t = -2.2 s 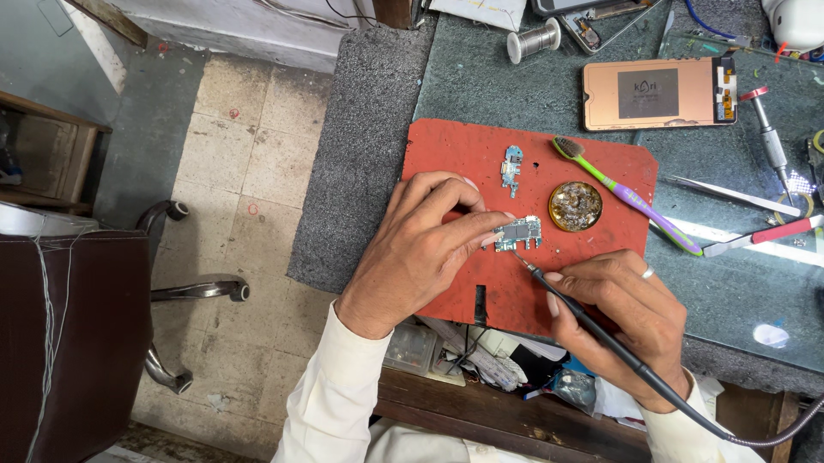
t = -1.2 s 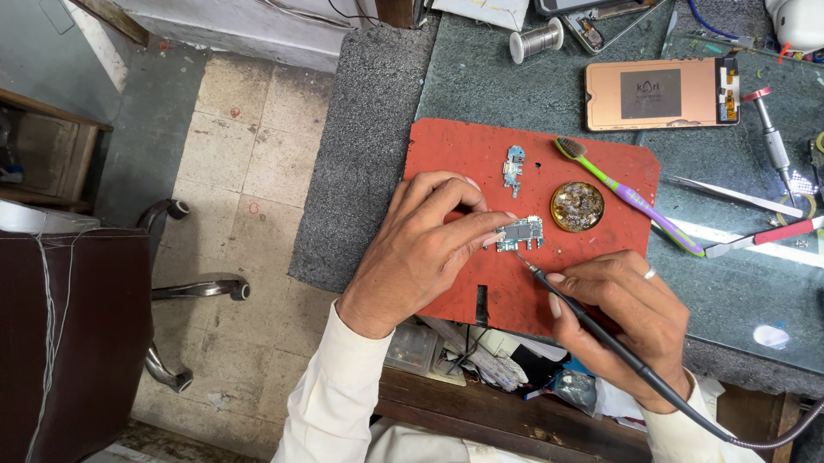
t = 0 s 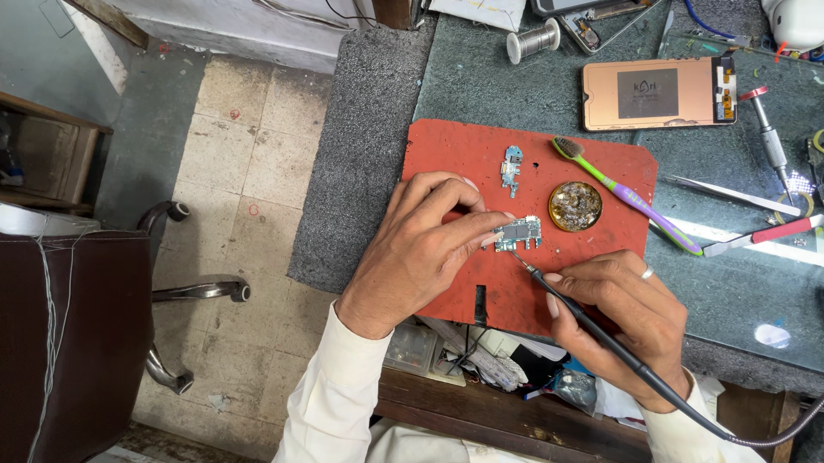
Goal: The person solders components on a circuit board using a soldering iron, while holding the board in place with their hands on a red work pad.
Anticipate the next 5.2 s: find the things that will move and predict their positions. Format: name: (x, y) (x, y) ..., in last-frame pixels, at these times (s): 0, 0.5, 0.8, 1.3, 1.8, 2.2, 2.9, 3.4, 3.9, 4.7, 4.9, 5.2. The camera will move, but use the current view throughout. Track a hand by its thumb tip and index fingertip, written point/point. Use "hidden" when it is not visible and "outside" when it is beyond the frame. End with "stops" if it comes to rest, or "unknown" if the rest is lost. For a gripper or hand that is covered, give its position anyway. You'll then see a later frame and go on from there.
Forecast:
right hand: (552, 295)/(558, 285) (554, 293)/(561, 285) (550, 296)/(557, 286) (549, 295)/(554, 283) (551, 299)/(557, 291) (553, 295)/(560, 284) (553, 295)/(560, 284) (551, 295)/(559, 285) (553, 298)/(558, 286) (555, 297)/(560, 286) (560, 295)/(567, 284) (571, 294)/(576, 279)

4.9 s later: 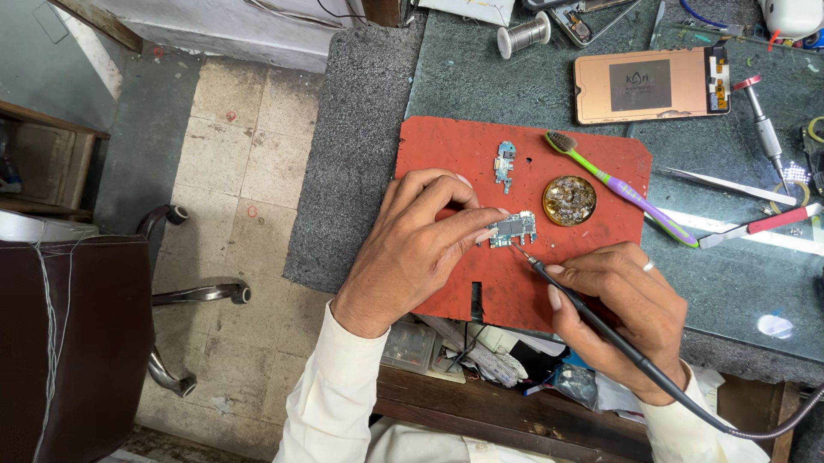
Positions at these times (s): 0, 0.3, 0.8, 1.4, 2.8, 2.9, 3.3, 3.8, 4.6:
left hand: (476, 239)/(503, 217) (476, 241)/(503, 218) (477, 244)/(502, 212) (482, 272)/(495, 235) (498, 262)/(509, 203) (498, 262)/(509, 203) (492, 258)/(509, 204) (492, 261)/(509, 208) (495, 261)/(508, 215)

